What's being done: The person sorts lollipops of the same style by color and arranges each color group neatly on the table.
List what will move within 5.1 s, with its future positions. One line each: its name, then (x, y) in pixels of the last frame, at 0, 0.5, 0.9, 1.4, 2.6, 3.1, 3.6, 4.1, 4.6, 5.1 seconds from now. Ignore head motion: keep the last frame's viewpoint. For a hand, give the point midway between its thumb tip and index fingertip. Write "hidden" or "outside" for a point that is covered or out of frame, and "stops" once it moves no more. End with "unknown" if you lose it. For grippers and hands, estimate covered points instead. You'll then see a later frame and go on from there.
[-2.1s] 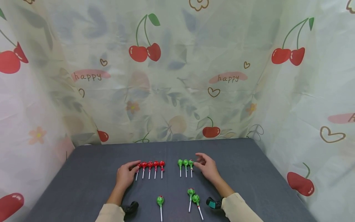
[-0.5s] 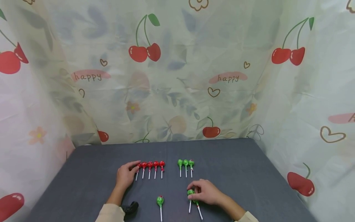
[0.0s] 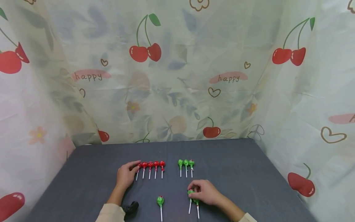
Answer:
green lollipop: (191, 200) (192, 189) (199, 182) (199, 174) (197, 168) stops
right hand: (188, 191) (191, 181) (197, 174) (197, 166) (195, 161) (196, 161) (196, 160) (198, 160) (196, 178) (194, 191)

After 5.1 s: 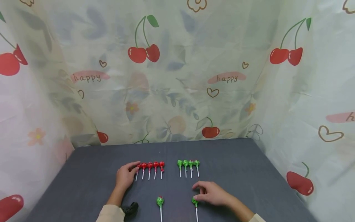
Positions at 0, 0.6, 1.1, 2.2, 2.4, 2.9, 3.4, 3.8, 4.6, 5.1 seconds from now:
green lollipop: (196, 207) (197, 206) (197, 201) (198, 164) (200, 163) (205, 163) (207, 165) (206, 167) (203, 167) (203, 167)
right hand: (193, 191) (193, 198) (192, 193) (195, 158) (196, 155) (202, 155) (205, 157) (204, 159) (200, 159) (200, 160)

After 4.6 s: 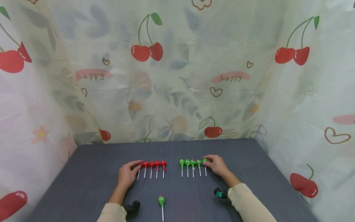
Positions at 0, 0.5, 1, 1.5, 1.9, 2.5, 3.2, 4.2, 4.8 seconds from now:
right hand: (202, 159) (202, 160) (202, 160) (206, 157) (205, 157) (192, 163) (175, 174) (160, 196) (161, 199)

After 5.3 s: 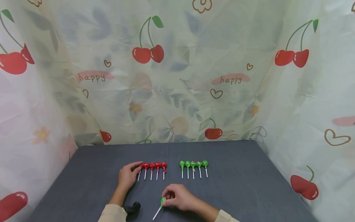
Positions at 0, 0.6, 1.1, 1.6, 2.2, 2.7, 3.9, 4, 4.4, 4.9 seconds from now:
green lollipop: (161, 207) (168, 198) (183, 179) (193, 170) (205, 165) (214, 167) (212, 169) stops
right hand: (163, 198) (171, 190) (181, 170) (190, 161) (203, 157) (209, 159) stops

